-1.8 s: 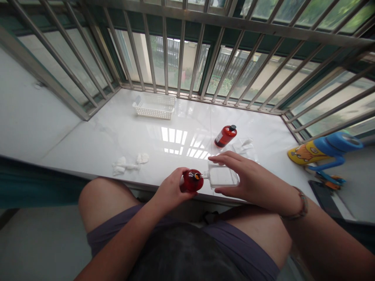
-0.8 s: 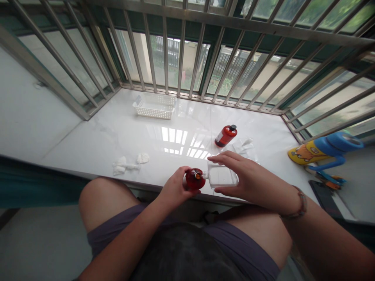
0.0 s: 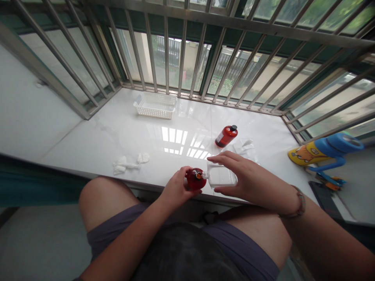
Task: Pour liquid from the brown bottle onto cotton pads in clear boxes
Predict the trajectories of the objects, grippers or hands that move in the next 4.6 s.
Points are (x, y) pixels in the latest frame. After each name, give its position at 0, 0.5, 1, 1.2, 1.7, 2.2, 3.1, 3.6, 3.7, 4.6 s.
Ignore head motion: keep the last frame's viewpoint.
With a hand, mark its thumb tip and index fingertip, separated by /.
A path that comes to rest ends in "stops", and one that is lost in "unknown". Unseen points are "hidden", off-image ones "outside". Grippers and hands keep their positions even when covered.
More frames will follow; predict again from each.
brown bottle: (196, 180) (197, 179) (198, 179) (199, 179) (201, 178) (202, 178) (204, 177) stops
clear plastic dispenser box: (221, 176) (223, 177) (224, 176) (225, 175) (227, 174) (229, 174) (231, 175) stops
left hand: (200, 192)/(193, 171) (200, 192)/(196, 167) (202, 192)/(197, 167) (202, 191)/(198, 167) (203, 191)/(199, 167) (205, 191)/(201, 167) stops
right hand: (216, 187)/(206, 161) (217, 187)/(207, 161) (219, 186)/(209, 161) (220, 186)/(211, 161) (220, 186)/(212, 160) (223, 184)/(215, 160) (225, 184)/(216, 160) stops

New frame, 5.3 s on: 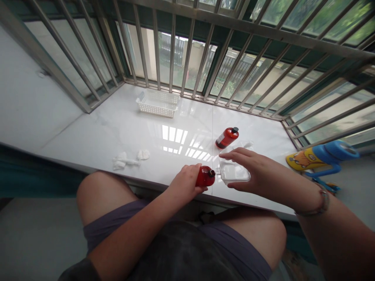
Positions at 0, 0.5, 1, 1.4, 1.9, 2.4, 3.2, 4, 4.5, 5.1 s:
brown bottle: (205, 176) (205, 177) (205, 176) (205, 176) (203, 177) (202, 177) (189, 140) (192, 135) stops
clear plastic dispenser box: (234, 173) (233, 172) (232, 172) (231, 172) (233, 174) (229, 179) (233, 174) (228, 167) stops
left hand: (206, 190)/(205, 166) (206, 190)/(204, 167) (206, 190)/(205, 167) (207, 190)/(205, 167) (205, 191)/(203, 167) (202, 191)/(201, 167) (193, 148)/(185, 135) (193, 147)/(183, 128) (135, 164)/(136, 165) (144, 151)/(144, 150)
right hand: (228, 182)/(219, 158) (228, 182)/(218, 158) (228, 182)/(217, 159) (227, 182)/(215, 159) (226, 185)/(220, 161) (223, 187)/(225, 161) (233, 178)/(238, 169) (245, 187)/(244, 183) (223, 203)/(221, 197) (221, 211)/(217, 206)

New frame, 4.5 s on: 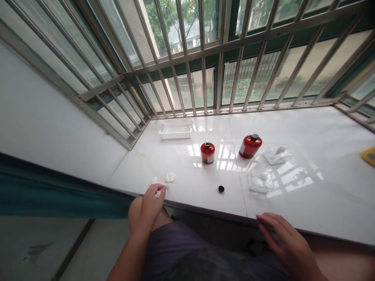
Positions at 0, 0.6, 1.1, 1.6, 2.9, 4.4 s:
folded white tissue: (171, 177) (170, 178) (217, 201) (226, 214) (232, 218) (224, 198)
left hand: (164, 187)/(165, 188) (171, 174)/(170, 173) (216, 195)/(214, 191) (227, 212)/(224, 215) (235, 219)/(232, 217) (220, 197)/(223, 186)
right hand: (261, 226)/(257, 219) (260, 238)/(253, 230) (238, 219)/(235, 211) (229, 212)/(227, 214) (233, 219)/(234, 213) (227, 201)/(224, 202)

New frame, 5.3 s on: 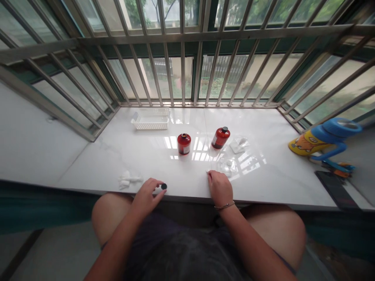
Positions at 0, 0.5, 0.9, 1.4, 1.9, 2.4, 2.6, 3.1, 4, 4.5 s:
folded white tissue: (208, 173) (181, 193) (191, 202) (205, 185) stops
black bottle cap: (163, 187) (130, 201) (148, 189) (181, 174) (184, 175) stops
white pump head with tube: (133, 180) (133, 180) (133, 180) (133, 180) (133, 180) (135, 180) (137, 179) (140, 175) (216, 184) (249, 169)
left hand: (164, 190)/(164, 185) (132, 202)/(129, 197) (149, 190)/(147, 187) (181, 177)/(182, 174) (163, 181)/(164, 176) (131, 184)/(132, 176) (133, 182)/(134, 175) (140, 176)/(140, 171) (190, 191)/(194, 180) (153, 178)/(151, 176)
right hand: (209, 174)/(207, 176) (185, 198)/(181, 201) (193, 199)/(193, 199) (207, 185)/(207, 184) (216, 189)/(215, 186) (218, 192)/(217, 190) (217, 194)/(216, 192) (215, 195)/(212, 194) (212, 185)/(220, 179) (240, 168)/(248, 166)

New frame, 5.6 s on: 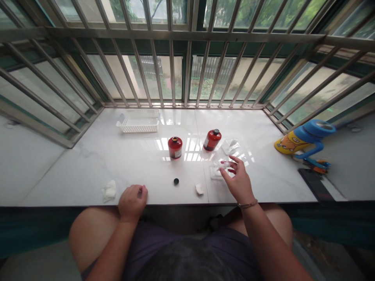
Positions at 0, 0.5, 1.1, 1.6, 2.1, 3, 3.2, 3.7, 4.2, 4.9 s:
clear plastic dispenser box: (219, 170) (216, 178) (216, 183) stops
white pump head with tube: (226, 165) (221, 174) (220, 179) (220, 180) (220, 180) (220, 179) (219, 182) (220, 180) (222, 186) (221, 184)
left hand: (143, 188)/(143, 193) (174, 187)/(171, 183) (218, 190)/(218, 169) (219, 193)/(218, 170) (220, 193)/(219, 175) stops
right hand: (221, 168)/(229, 157) (214, 177)/(224, 163) (214, 183)/(223, 171) (213, 182)/(221, 168) (214, 183)/(222, 170) (213, 184)/(226, 169) (212, 188)/(226, 171) (217, 190)/(230, 176) (217, 191)/(228, 177) (219, 186)/(226, 178)

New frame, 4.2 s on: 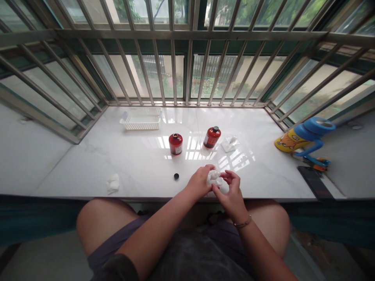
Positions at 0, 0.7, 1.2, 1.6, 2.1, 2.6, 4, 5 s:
clear plastic dispenser box: (213, 178) (213, 178) (213, 178) (212, 181) (222, 161) (225, 162) stops
folded white tissue: (198, 184) (198, 184) (198, 184) (198, 184) (198, 184) (198, 184) (205, 183) (217, 171)
black bottle cap: (176, 176) (176, 176) (176, 176) (176, 176) (176, 176) (176, 176) (220, 198) (220, 201)
white pump head with tube: (219, 180) (219, 178) (216, 174) (217, 175) (227, 157) stops
left hand: (217, 186)/(216, 170) (216, 186)/(216, 170) (216, 184)/(215, 171) (213, 196)/(209, 169) (170, 185)/(168, 175) (176, 179)/(177, 171) (203, 183)/(206, 184) (214, 176)/(217, 172)
right hand: (215, 185)/(226, 172) (217, 180)/(224, 173) (213, 175)/(221, 180) (214, 174)/(219, 178) (226, 156)/(234, 157) (229, 180)/(233, 177) (224, 198)/(223, 197) (224, 200)/(222, 200)

